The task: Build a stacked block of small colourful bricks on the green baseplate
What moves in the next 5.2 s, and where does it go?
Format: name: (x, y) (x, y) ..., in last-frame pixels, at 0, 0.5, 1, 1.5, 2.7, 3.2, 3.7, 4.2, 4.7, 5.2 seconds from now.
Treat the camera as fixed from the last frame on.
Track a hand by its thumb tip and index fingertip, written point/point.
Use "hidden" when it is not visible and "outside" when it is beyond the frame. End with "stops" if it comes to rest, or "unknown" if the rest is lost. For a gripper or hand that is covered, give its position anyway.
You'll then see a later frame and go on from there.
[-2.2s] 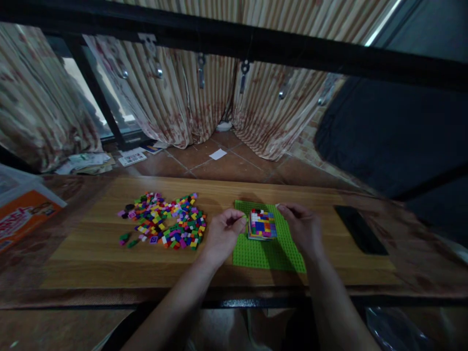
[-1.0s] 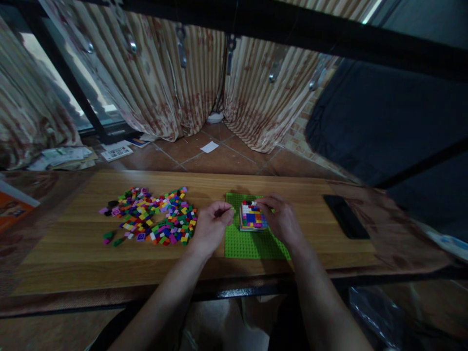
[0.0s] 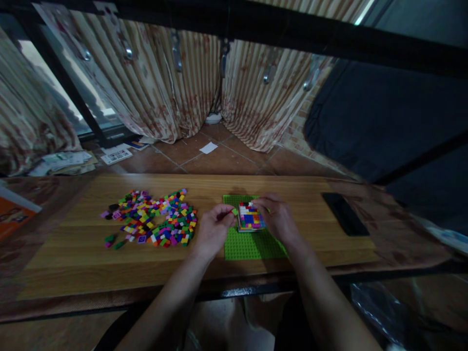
lime green brick: (235, 212) (241, 208) (249, 206) (276, 196) (256, 203) stops
red brick: hidden hidden (241, 212) (239, 210) (236, 211) (238, 212) (240, 210) (249, 212) (274, 201) (263, 204)
left hand: (236, 214)/(237, 212) (243, 213)/(240, 205) (244, 217)/(245, 209) (243, 212)/(243, 208) (240, 214)/(239, 211) (240, 215)/(239, 211) (242, 211)/(238, 208) (247, 215)/(245, 207) (246, 212)/(240, 206) (239, 216)/(238, 211)
right hand: (255, 204)/(249, 207) (249, 211)/(245, 206) (253, 210)/(250, 209) (278, 197)/(274, 197) (259, 203)/(254, 205) (257, 202)/(252, 206) (271, 200)/(267, 194) (251, 219)/(245, 209) (271, 208)/(269, 205) (261, 208)/(260, 206)

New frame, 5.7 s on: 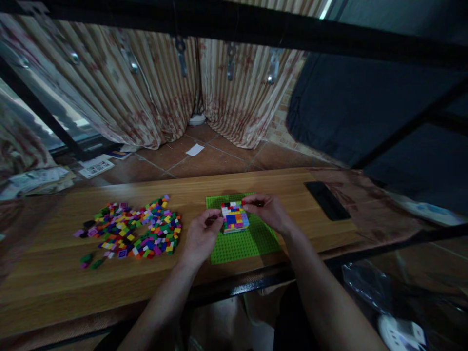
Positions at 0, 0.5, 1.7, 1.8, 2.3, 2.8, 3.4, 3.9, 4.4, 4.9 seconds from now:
left hand: (223, 219)/(224, 214) (224, 219)/(226, 210) (158, 225)/(161, 226) (158, 225)/(162, 226) (176, 218)/(182, 215) (203, 222)/(207, 212) (156, 211)/(160, 203) (163, 224)/(166, 219) (170, 227)/(172, 220) (168, 222)/(175, 215)
right hand: (242, 208)/(243, 204) (241, 209)/(241, 205) (203, 237)/(194, 238) (202, 238)/(193, 238) (202, 232)/(194, 231) (206, 227)/(201, 224) (226, 211)/(223, 208) (216, 216)/(210, 218) (209, 220)/(205, 223) (204, 226)/(200, 230)

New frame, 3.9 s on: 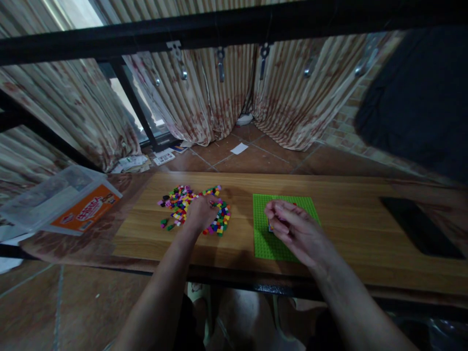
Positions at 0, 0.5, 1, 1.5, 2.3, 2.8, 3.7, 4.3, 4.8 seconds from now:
left hand: (216, 208)/(218, 204) (220, 212)/(221, 206) (220, 207)/(225, 202) (215, 204)/(217, 202) (188, 213)/(187, 210) (189, 213)/(189, 211) (268, 211)/(262, 222) (266, 202)/(265, 215) (267, 203)/(265, 214)
right hand: (275, 207)/(268, 209) (268, 210)/(262, 212) (263, 214)/(257, 218) (259, 215)/(256, 219) (249, 218)/(245, 222) (250, 217)/(246, 221) (267, 207)/(265, 209) (311, 194)/(310, 195) (288, 206)/(287, 206)

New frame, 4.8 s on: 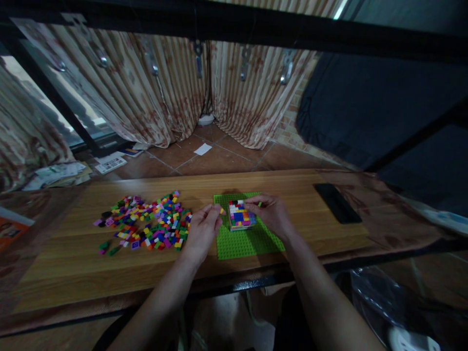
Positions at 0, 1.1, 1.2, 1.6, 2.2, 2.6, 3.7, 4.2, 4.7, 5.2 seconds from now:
yellow brick: (222, 212) (222, 212) (222, 212) (225, 210) (235, 211) (241, 203) (243, 209) (243, 205) (245, 202) (245, 202)
left hand: (222, 205)/(222, 216) (224, 205)/(222, 219) (224, 205)/(223, 219) (228, 206)/(222, 218) (233, 210)/(234, 219) (235, 213)/(242, 208) (239, 218)/(244, 208) (235, 216)/(240, 207) (214, 212)/(214, 205) (215, 215)/(217, 205)
right hand: (244, 205)/(244, 204) (244, 200)/(244, 202) (243, 201)/(244, 202) (251, 194)/(250, 195) (239, 214)/(235, 210) (244, 207)/(238, 205) (241, 200)/(244, 201) (246, 197)/(247, 200) (266, 192)/(267, 186) (263, 190)/(260, 188)

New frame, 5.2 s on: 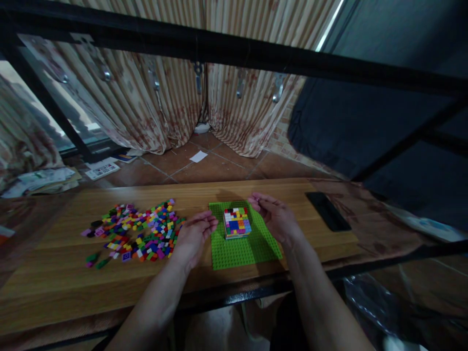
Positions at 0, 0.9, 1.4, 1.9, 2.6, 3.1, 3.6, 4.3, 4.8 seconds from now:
dark green brick: hidden hidden hidden hidden hidden hidden (220, 224) (226, 218) (246, 214)
left hand: (211, 224)/(213, 214) (222, 215)/(218, 223) (220, 217)/(221, 218) (219, 218)/(221, 219) (220, 218)/(222, 219) (220, 219)/(222, 221) (222, 220)/(224, 221) (228, 220)/(230, 209) (230, 220)/(230, 209)
right hand: (258, 199)/(255, 197) (251, 208)/(251, 209) (249, 213)/(249, 210) (245, 216)/(239, 218) (245, 212)/(245, 206) (239, 211)/(239, 208) (239, 212)/(239, 210) (236, 217)/(231, 214) (245, 215)/(239, 213)

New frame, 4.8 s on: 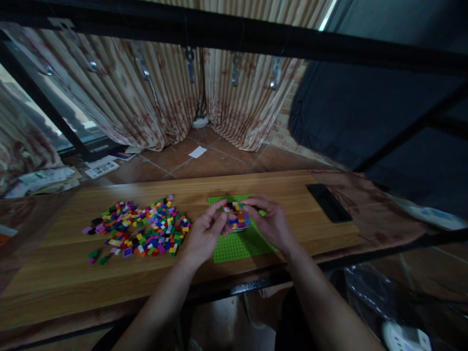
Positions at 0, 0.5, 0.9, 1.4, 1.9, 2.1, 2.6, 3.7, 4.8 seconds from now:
orange brick: hidden hidden hidden hidden hidden hidden hidden (195, 220) (223, 215)
left hand: (229, 214)/(228, 203) (224, 213)/(225, 210) (223, 215)/(225, 211) (223, 215)/(225, 212) (224, 216)/(226, 212) (223, 216)/(226, 212) (207, 212)/(209, 208) (195, 224)/(199, 214) (222, 218)/(220, 212)
right hand: (244, 208)/(238, 207) (247, 209)/(241, 208) (245, 211)/(241, 211) (244, 209)/(246, 206) (242, 205)/(245, 203) (241, 205)/(244, 203) (241, 203)/(243, 205) (250, 194)/(250, 201) (224, 221)/(217, 216)

